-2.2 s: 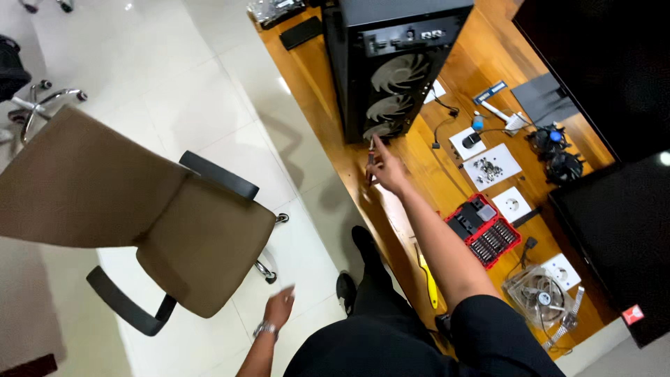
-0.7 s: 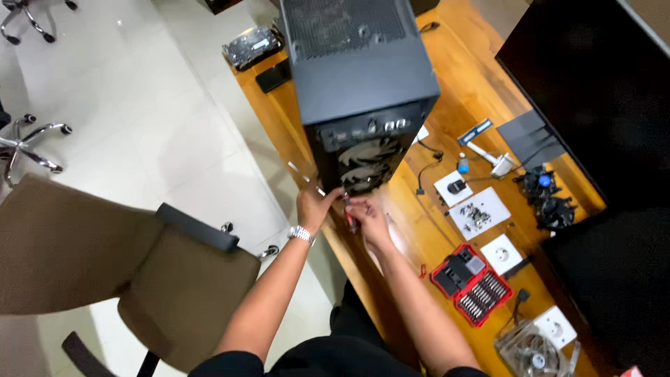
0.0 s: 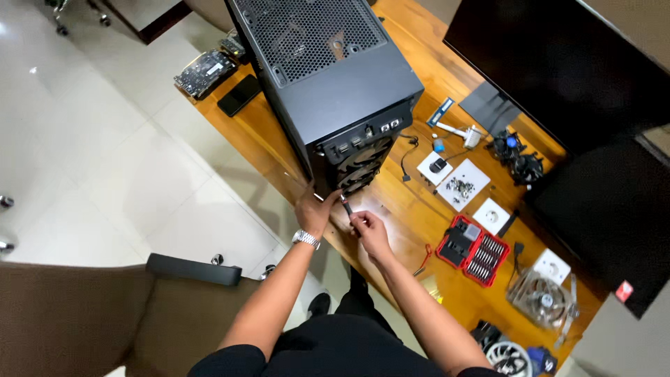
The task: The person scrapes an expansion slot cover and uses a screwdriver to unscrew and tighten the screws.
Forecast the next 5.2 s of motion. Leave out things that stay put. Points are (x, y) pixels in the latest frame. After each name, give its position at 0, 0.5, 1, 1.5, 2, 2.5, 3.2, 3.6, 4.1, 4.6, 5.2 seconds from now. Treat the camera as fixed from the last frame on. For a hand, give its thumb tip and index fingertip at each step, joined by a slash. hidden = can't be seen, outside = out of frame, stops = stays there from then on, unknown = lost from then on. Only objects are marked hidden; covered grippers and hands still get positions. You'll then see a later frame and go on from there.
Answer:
red and black screwdriver: (350, 214) (350, 211) (352, 216) (350, 215) (347, 213) (347, 214) (352, 215) (351, 218) (352, 223) (373, 219) (366, 196)
thin metal rod: (308, 190) (302, 180) (299, 183) (299, 183) (296, 181) (296, 182) (286, 204) (281, 216) (283, 225) (292, 241) (267, 298)
left hand: (342, 188)/(320, 181) (338, 189)/(320, 179) (338, 195)/(321, 184) (336, 193)/(318, 181) (335, 191)/(318, 180) (335, 191)/(318, 181) (316, 191)/(311, 179) (298, 218)/(296, 211) (300, 230)/(304, 227) (308, 244)/(315, 242) (263, 280)/(281, 291)
right hand: (351, 216)/(350, 216) (356, 208)/(350, 216) (353, 223)/(364, 219) (352, 219)/(366, 215) (346, 218)/(362, 212) (347, 218)/(362, 211) (355, 216)/(352, 219) (356, 221)/(357, 219) (361, 232)/(358, 230) (351, 216)/(354, 219) (346, 201)/(349, 205)

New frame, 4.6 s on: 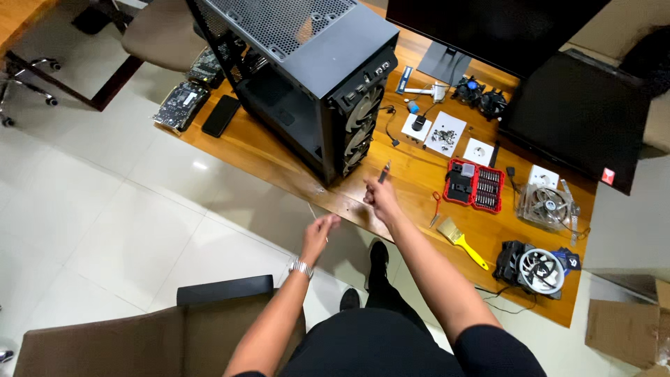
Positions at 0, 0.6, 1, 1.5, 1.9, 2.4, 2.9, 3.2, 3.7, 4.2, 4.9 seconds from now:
red and black screwdriver: (383, 176) (371, 157) (409, 261) (448, 254) (502, 257) (606, 308) (617, 336) (583, 337) (530, 302) (442, 253) (418, 197)
thin metal rod: (317, 221) (312, 278) (353, 269) (410, 258) (463, 271) (550, 292) (539, 310) (499, 310) (473, 291) (387, 259) (312, 268)
left hand: (333, 218)/(338, 216) (304, 260)/(322, 268) (349, 256)/(355, 252) (428, 268)/(425, 260) (466, 260)/(463, 261) (577, 276)/(569, 272) (567, 305)/(557, 299) (524, 304)/(515, 299) (498, 288)/(490, 284) (409, 230)/(409, 232) (310, 237)/(320, 240)
right hand: (363, 180)/(367, 183) (354, 168)/(359, 171) (391, 263)/(397, 268) (426, 262)/(431, 263) (503, 260)/(493, 249) (601, 318)/(596, 284) (612, 343)/(597, 317) (594, 345)/(573, 330) (544, 314)/(524, 301) (439, 261)/(431, 237) (409, 193)/(416, 181)

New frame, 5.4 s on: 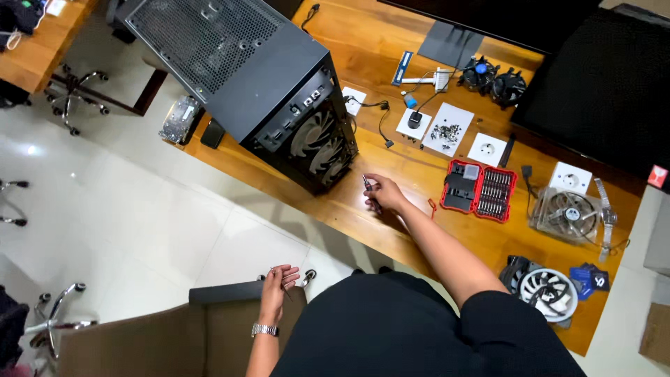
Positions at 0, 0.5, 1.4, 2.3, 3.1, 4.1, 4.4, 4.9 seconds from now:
red and black screwdriver: (371, 194) (364, 181) (364, 178) (363, 174) (352, 194) (357, 158) stops
thin metal rod: (284, 287) (292, 285) (296, 285) (298, 283) (297, 282) (301, 290) (301, 290) hidden
left hand: (278, 265)/(290, 266) (286, 268)/(297, 265) (290, 266)/(300, 263) (292, 266)/(302, 263) (293, 266)/(303, 261) (295, 273)/(304, 270) (293, 271)/(303, 269) (308, 215)/(311, 200)
right hand: (364, 194)/(362, 176) (360, 181)/(353, 160) (362, 179)/(352, 156) (365, 178)/(353, 159) (351, 194)/(345, 187) (361, 162)/(348, 150) (361, 162)/(350, 150) (360, 165)/(354, 152)

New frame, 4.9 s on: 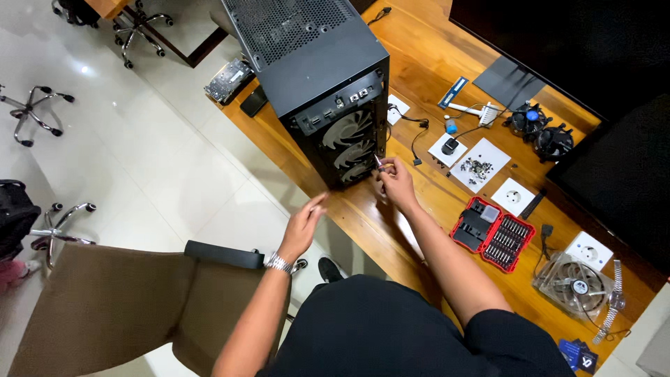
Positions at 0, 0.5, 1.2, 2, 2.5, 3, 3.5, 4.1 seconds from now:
red and black screwdriver: (381, 171) (348, 177) (344, 166) (341, 170) stops
left hand: (317, 208)/(324, 194) (327, 175)/(330, 157) (331, 166)/(336, 153) (314, 171)/(328, 157) (311, 168)/(328, 159) (318, 169)/(336, 153) (315, 169)/(333, 155) (311, 169)/(328, 163)
right hand: (381, 176)/(379, 161) (349, 187)/(342, 166) (346, 174)/(344, 166) (334, 171)/(341, 168) (343, 169)/(339, 176) (341, 170)/(346, 172) (337, 172)/(343, 168) (336, 171)/(342, 168)

